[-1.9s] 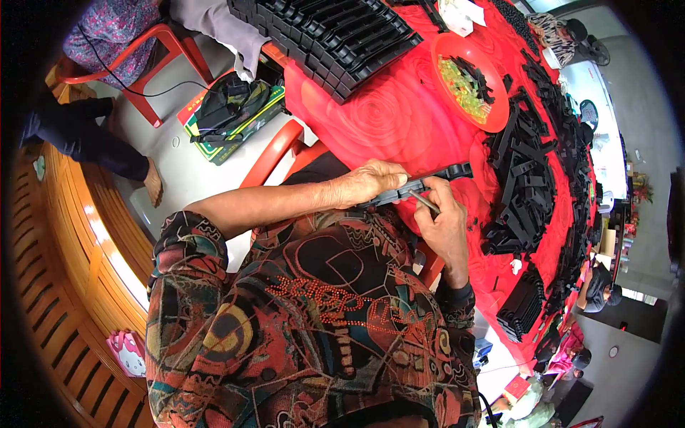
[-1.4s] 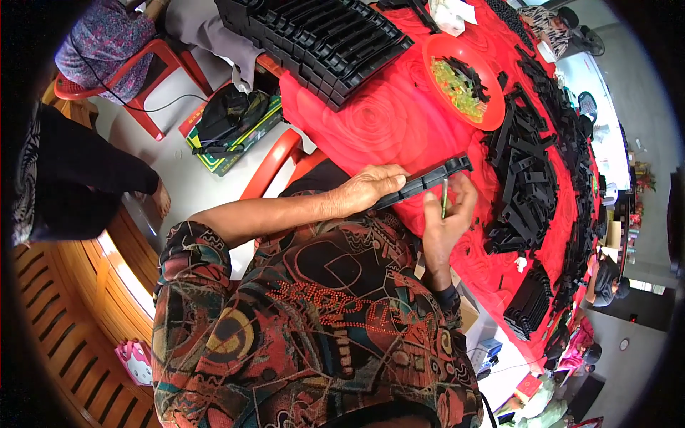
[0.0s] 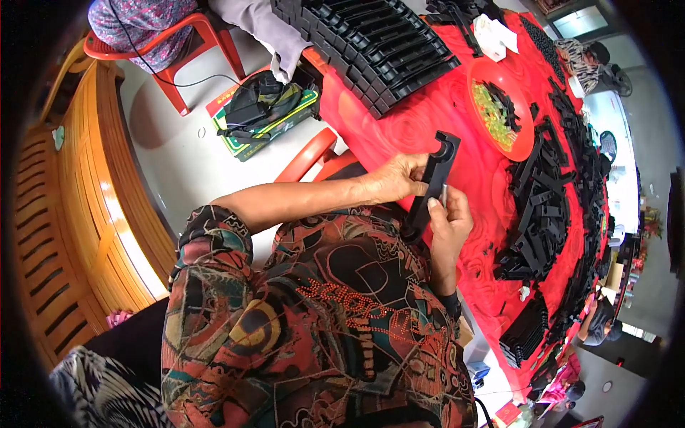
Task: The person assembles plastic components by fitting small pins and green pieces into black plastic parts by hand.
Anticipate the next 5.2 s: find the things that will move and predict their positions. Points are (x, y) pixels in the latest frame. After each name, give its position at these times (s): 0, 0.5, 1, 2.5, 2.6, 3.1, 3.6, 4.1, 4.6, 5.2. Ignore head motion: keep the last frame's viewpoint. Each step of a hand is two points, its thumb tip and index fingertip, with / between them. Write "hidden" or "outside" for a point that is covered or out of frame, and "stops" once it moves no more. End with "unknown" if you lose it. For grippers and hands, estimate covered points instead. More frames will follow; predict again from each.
long black plastic part: (432, 184) (446, 188) (447, 188) (418, 187) (417, 201) (410, 194) (410, 194) (415, 194) (417, 190) (417, 187)
thin metal rod tool: (444, 196) (457, 194) (458, 194) (462, 191) (461, 192) (447, 196) (440, 198) (438, 201) (442, 196) (443, 195)
left hand: (433, 192)/(442, 178) (440, 193)/(445, 186) (440, 193)/(442, 184) (418, 185)/(403, 179) (418, 194)/(402, 190) (415, 185)/(399, 193) (415, 184)/(408, 198) (419, 190)/(411, 203) (415, 196)/(407, 203) (415, 192)/(405, 193)
right hand: (430, 201)/(439, 186) (446, 200)/(446, 191) (446, 201)/(446, 193) (457, 192)/(459, 185) (456, 191)/(457, 185) (442, 195)/(446, 190) (433, 196)/(437, 191) (430, 200)/(435, 195) (435, 194)/(438, 191) (435, 193)/(439, 190)

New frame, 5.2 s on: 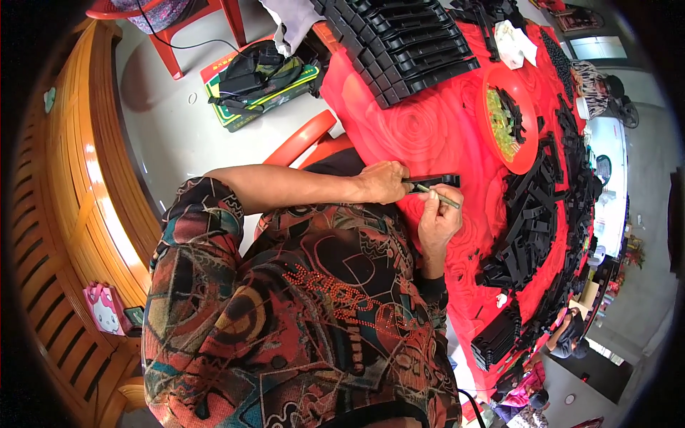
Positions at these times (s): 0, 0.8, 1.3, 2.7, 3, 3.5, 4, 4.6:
thin metal rod tool: (439, 196) (433, 189) (437, 186) (441, 186) (440, 181) (433, 179) (435, 173) (439, 187)
right hand: (431, 193)/(436, 190) (429, 186)/(433, 186) (430, 182)/(435, 182) (438, 180)/(441, 180) (434, 177)/(438, 178) (429, 174)/(434, 175) (427, 171)/(431, 173) (432, 181)/(436, 182)

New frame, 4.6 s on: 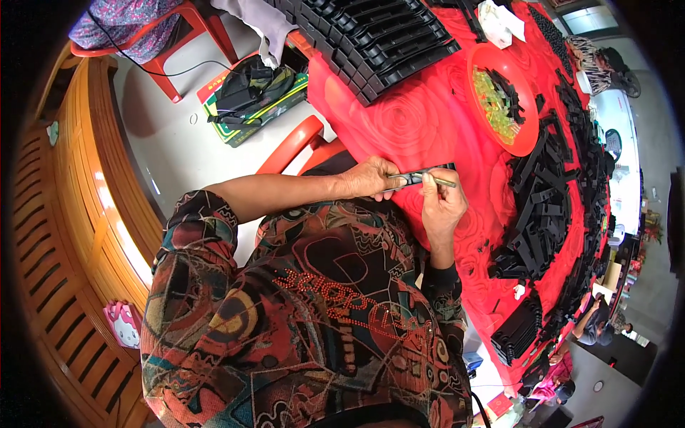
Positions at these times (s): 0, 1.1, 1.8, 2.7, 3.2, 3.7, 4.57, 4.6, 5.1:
long black plastic part: (407, 180) (409, 179) (411, 178) (434, 197) (440, 190) (437, 202) (435, 198) stops
thin metal rod tool: (435, 180) (435, 177) (432, 170) (478, 215) (461, 207) (466, 211) (468, 201) (468, 201) (464, 195)
left hand: (405, 182)/(397, 192) (408, 179)/(396, 190) (410, 176)/(401, 189) (426, 200)/(421, 210) (427, 196)/(421, 193) (411, 220)/(429, 199) (408, 223)/(423, 194) (407, 223)/(422, 193) (407, 218)/(418, 190)
right hand: (427, 174)/(431, 174) (428, 172)/(432, 173) (426, 167)/(430, 169) (455, 209)/(474, 189) (435, 202)/(463, 188) (436, 202)/(453, 192) (435, 196)/(451, 187) (435, 196)/(450, 186) (433, 191)/(449, 180)

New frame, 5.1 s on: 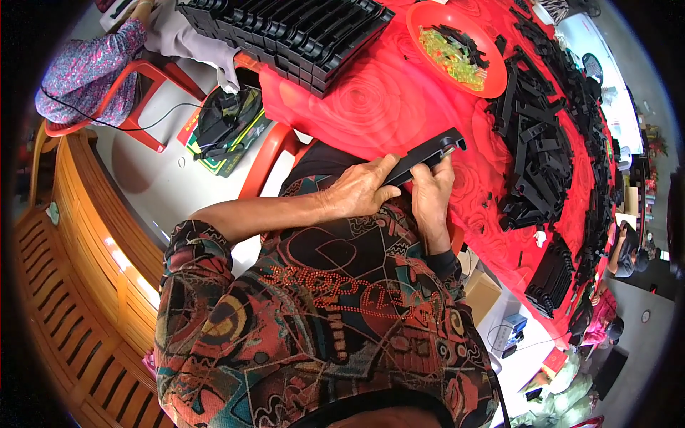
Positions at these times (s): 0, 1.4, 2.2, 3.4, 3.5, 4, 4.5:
long black plastic part: (415, 160) (430, 183) (428, 175) (431, 166) (432, 165) (431, 161) (426, 154)
thin metal rod tool: (445, 153) (466, 184) (463, 166) (458, 169) (459, 171) (448, 175) (432, 173)
left hand: (395, 193)/(397, 162) (407, 212)/(425, 197) (403, 214)/(427, 193) (413, 183)/(418, 170) (407, 179)/(411, 158) (397, 181)/(425, 166) (401, 175)/(413, 165)
right hand: (413, 159)/(425, 144) (441, 197)/(469, 161) (444, 167)/(455, 152) (434, 171)/(446, 168) (429, 173)/(445, 170) (420, 176)/(438, 168) (410, 175)/(422, 165)

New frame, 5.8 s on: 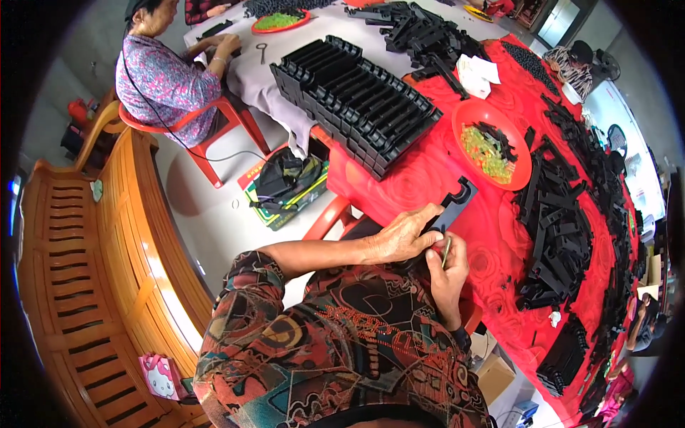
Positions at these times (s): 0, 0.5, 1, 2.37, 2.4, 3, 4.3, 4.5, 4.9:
long black plastic part: (445, 215) (368, 77) (324, 71) hidden hidden hidden hidden hidden hidden
thin metal rod tool: (446, 251) (443, 245) (440, 249) (471, 259) (473, 260) (517, 233) (502, 240) (518, 243) (514, 204)
long black plastic part: hidden hidden hidden (531, 189) (531, 189) (531, 189) (464, 210) stops
left hand: (438, 232)/(443, 210) (365, 90)/(364, 79) (346, 72)/(340, 67) (448, 165)/(450, 161) (448, 179)/(449, 175) (439, 216)/(429, 211) (429, 208)/(437, 179) (430, 210)/(438, 181) (436, 208)/(443, 188)
right hand: (434, 250)/(444, 234) (438, 247)/(436, 244) (433, 252)/(433, 248) (460, 247)/(463, 242) (465, 248)/(466, 244) (512, 231)/(522, 233) (497, 234)/(500, 232) (515, 239)/(513, 239) (509, 202)/(507, 200)

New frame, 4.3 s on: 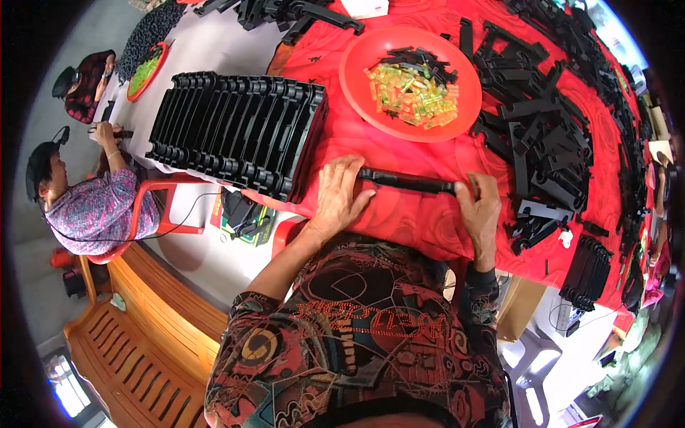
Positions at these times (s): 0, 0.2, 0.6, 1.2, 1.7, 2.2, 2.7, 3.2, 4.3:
thin metal rod tool: (472, 188) (494, 187) (470, 149) (430, 66) (404, 66) (420, 64) (409, 95) (379, 77) (404, 196)
long black plastic part: (408, 182) (411, 181) (415, 177) (413, 183) (408, 185) (408, 182) (409, 185) (406, 187) (387, 197)
left hand: (370, 191)/(361, 159) (373, 191)/(366, 157) (381, 182)/(378, 157) (379, 189)/(376, 167) (378, 193)/(375, 172) (376, 192)/(373, 171) (377, 195)/(375, 173) (377, 196)/(375, 175) (368, 216)/(366, 199)
right hand: (463, 185)/(467, 179) (488, 184)/(485, 183) (463, 149)/(459, 146) (431, 73)/(434, 66) (409, 72)/(412, 62) (426, 73)/(429, 64) (406, 101)/(409, 96) (376, 82)/(382, 80) (400, 200)/(403, 192)

